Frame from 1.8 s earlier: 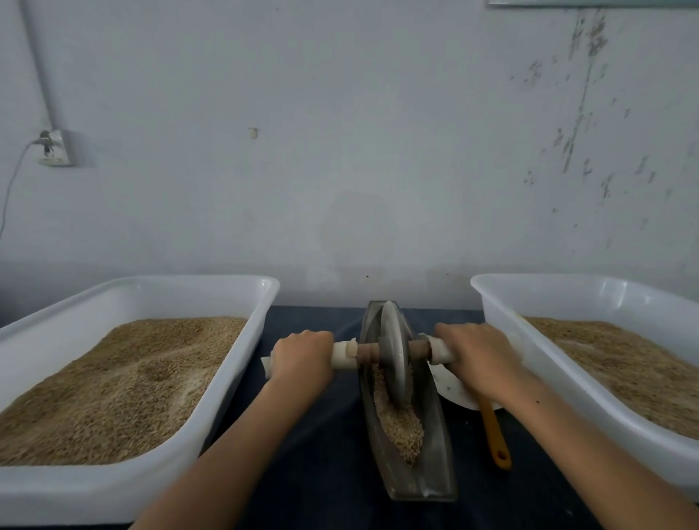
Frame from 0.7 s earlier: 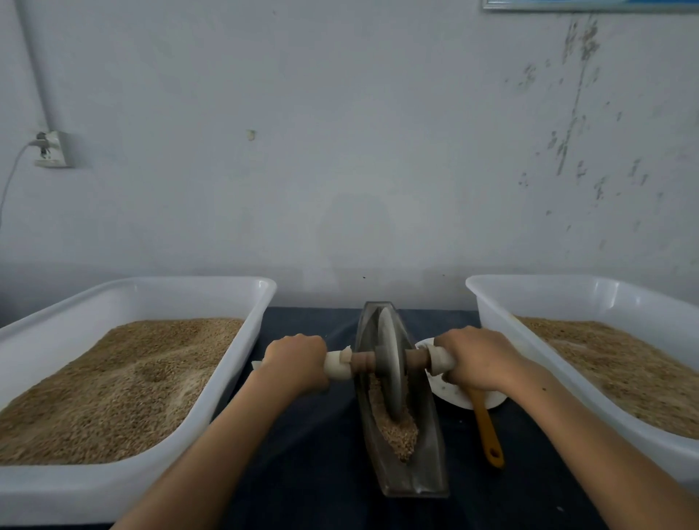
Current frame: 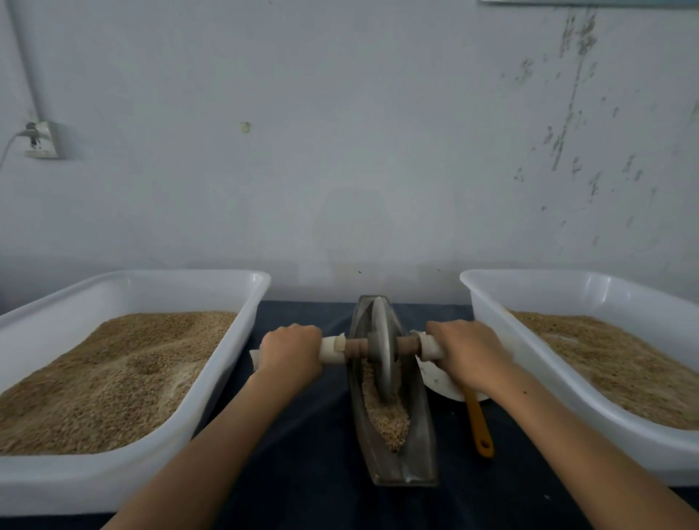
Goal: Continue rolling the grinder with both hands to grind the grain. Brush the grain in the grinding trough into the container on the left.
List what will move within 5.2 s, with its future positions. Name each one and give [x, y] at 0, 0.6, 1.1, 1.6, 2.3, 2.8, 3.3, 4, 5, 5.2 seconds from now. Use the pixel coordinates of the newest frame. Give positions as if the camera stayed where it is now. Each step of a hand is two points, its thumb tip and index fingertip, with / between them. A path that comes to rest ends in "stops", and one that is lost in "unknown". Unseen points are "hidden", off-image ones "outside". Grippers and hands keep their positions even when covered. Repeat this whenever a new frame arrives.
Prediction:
metal grinding wheel with handles: [382, 346] [382, 346] [389, 361] [387, 346] [383, 355] [398, 331] [397, 301] [300, 279] [283, 306] [285, 310]
left hand: [318, 354]/[315, 342] [319, 360]/[315, 347] [317, 372]/[311, 349] [318, 352]/[315, 342] [323, 367]/[315, 351] [328, 347]/[320, 345] [337, 360]/[328, 360] [323, 375]/[312, 383] [310, 366]/[298, 368] [311, 360]/[299, 359]
right hand: [427, 346]/[430, 345] [428, 349]/[429, 348] [440, 382]/[436, 370] [428, 344]/[435, 349] [431, 365]/[431, 355] [428, 327]/[435, 326] [442, 287]/[426, 279] [324, 251]/[336, 245] [293, 297]/[296, 283] [307, 308]/[287, 283]

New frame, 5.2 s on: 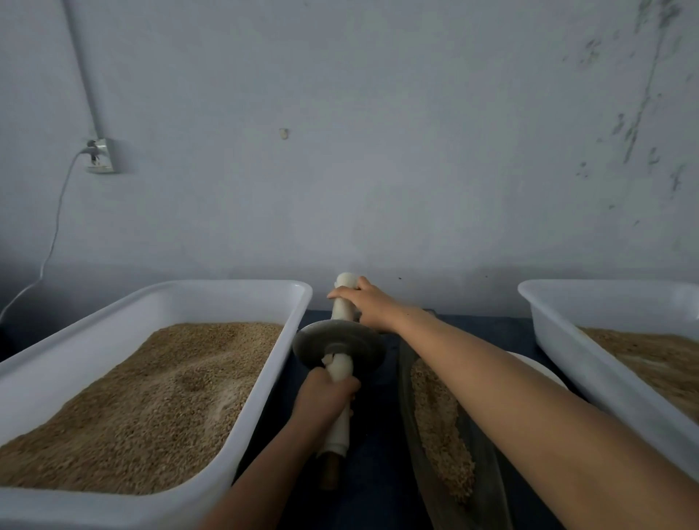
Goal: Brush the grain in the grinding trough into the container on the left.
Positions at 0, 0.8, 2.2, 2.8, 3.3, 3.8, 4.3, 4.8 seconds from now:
boat-shaped metal grinding trough: [446, 424] [446, 424] [427, 327] [387, 324] [402, 341] [298, 283] [218, 295] [208, 296]
orange-handled brush: [567, 463] [567, 463] [567, 463] [567, 463] [584, 476] [416, 249] [205, 250] [185, 284]
left hand: [357, 381]/[343, 379] [432, 404]/[388, 381] [408, 299]/[428, 308] [370, 299]/[388, 302] [385, 314]/[403, 318] [283, 258]/[306, 264] [205, 263]/[230, 273] [197, 263]/[226, 278]
right hand: [349, 322]/[329, 295] [444, 338]/[451, 321] [435, 276]/[436, 276] [512, 369]/[525, 350] [517, 412]/[520, 393] [419, 265]/[414, 280] [260, 267]/[254, 255] [231, 289]/[226, 286]

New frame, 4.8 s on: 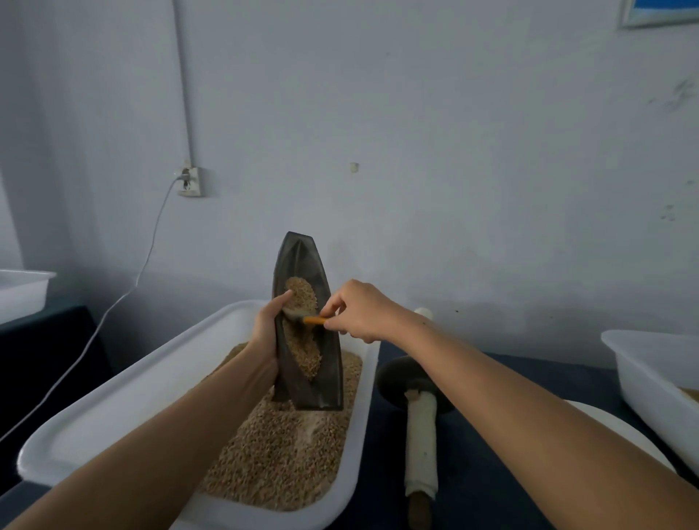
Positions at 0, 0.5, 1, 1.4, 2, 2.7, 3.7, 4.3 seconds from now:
orange-handled brush: [317, 320] [326, 329] [327, 352] [318, 343] [320, 344] [307, 296] [323, 331] [324, 345]
left hand: [295, 291]/[317, 306] [293, 306]/[305, 315] [296, 308]/[309, 316] [293, 306]/[299, 314] [290, 304]/[287, 303] [291, 299]/[289, 301] [288, 292]/[285, 295] [291, 295]/[285, 295]
right hand: [325, 319]/[318, 315] [339, 325]/[329, 322] [338, 345]/[328, 345] [330, 341]/[320, 338] [336, 342]/[326, 338] [311, 299]/[309, 294] [341, 322]/[336, 322] [346, 330]/[339, 334]

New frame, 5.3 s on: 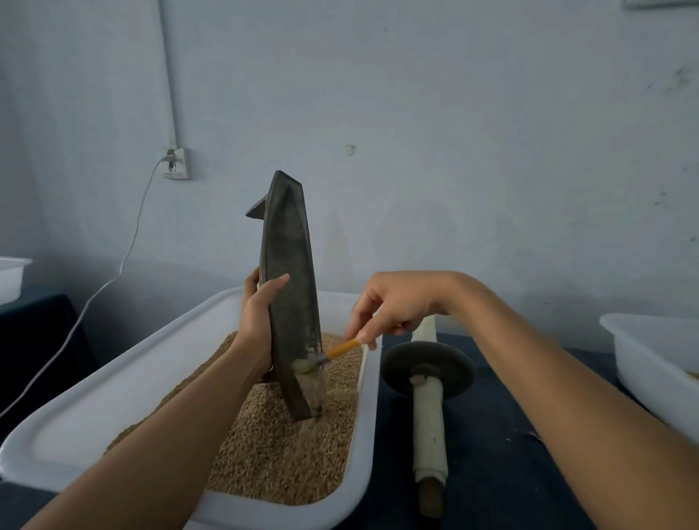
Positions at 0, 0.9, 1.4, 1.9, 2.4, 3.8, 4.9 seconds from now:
boat-shaped metal grinding trough: [291, 295] [282, 286] [280, 284] [284, 286] [287, 285] [258, 275] [275, 275]
orange-handled brush: [340, 350] [327, 337] [334, 344] [333, 311] [330, 326] [345, 343] [305, 330]
left hand: [286, 276]/[275, 269] [278, 278]/[261, 263] [273, 277]/[252, 261] [280, 277]/[258, 255] [283, 276]/[259, 254] [251, 270]/[225, 255] [267, 265]/[245, 251]
right hand: [359, 336]/[347, 341] [332, 329]/[325, 335] [342, 331]/[337, 340] [340, 313]/[332, 306] [339, 328]/[329, 322] [372, 337]/[361, 338] [319, 320]/[314, 324]

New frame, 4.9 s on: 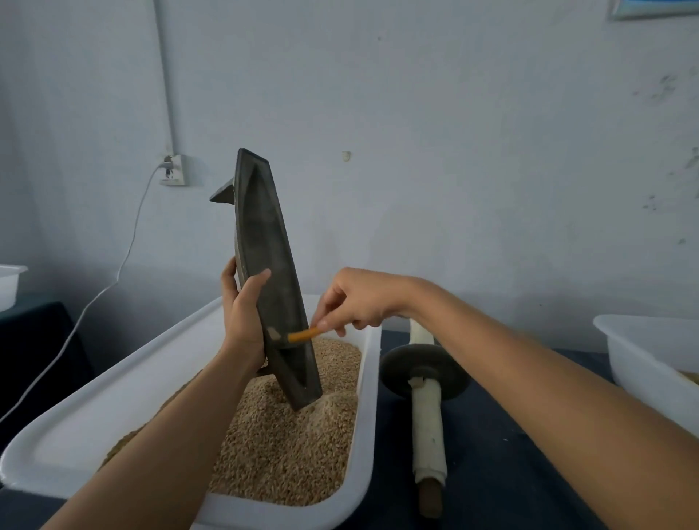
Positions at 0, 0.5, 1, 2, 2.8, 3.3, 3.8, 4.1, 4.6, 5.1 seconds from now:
boat-shaped metal grinding trough: [274, 280] [270, 278] [271, 280] [292, 303] [528, 339] [571, 467] [544, 469] [537, 465] stops
orange-handled brush: [305, 334] [339, 345] [342, 341] [329, 272] [542, 282] [580, 380] [561, 394] [559, 392] [607, 395] [616, 437]
left hand: [266, 271]/[244, 257] [262, 270]/[237, 252] [265, 274]/[241, 254] [282, 275]/[291, 289] [516, 302]/[541, 323] [554, 423]/[583, 444] [510, 411]/[543, 443] [499, 408]/[512, 433] [504, 432]/[484, 422] [497, 422]/[493, 405]
right hand: [319, 324]/[313, 328] [355, 330]/[350, 335] [359, 332]/[351, 333] [319, 290]/[315, 291] [552, 311]/[568, 325] [588, 428]/[596, 431] [569, 438]/[566, 437] [568, 438]/[566, 436] [626, 425]/[626, 428] [632, 475]/[632, 450]

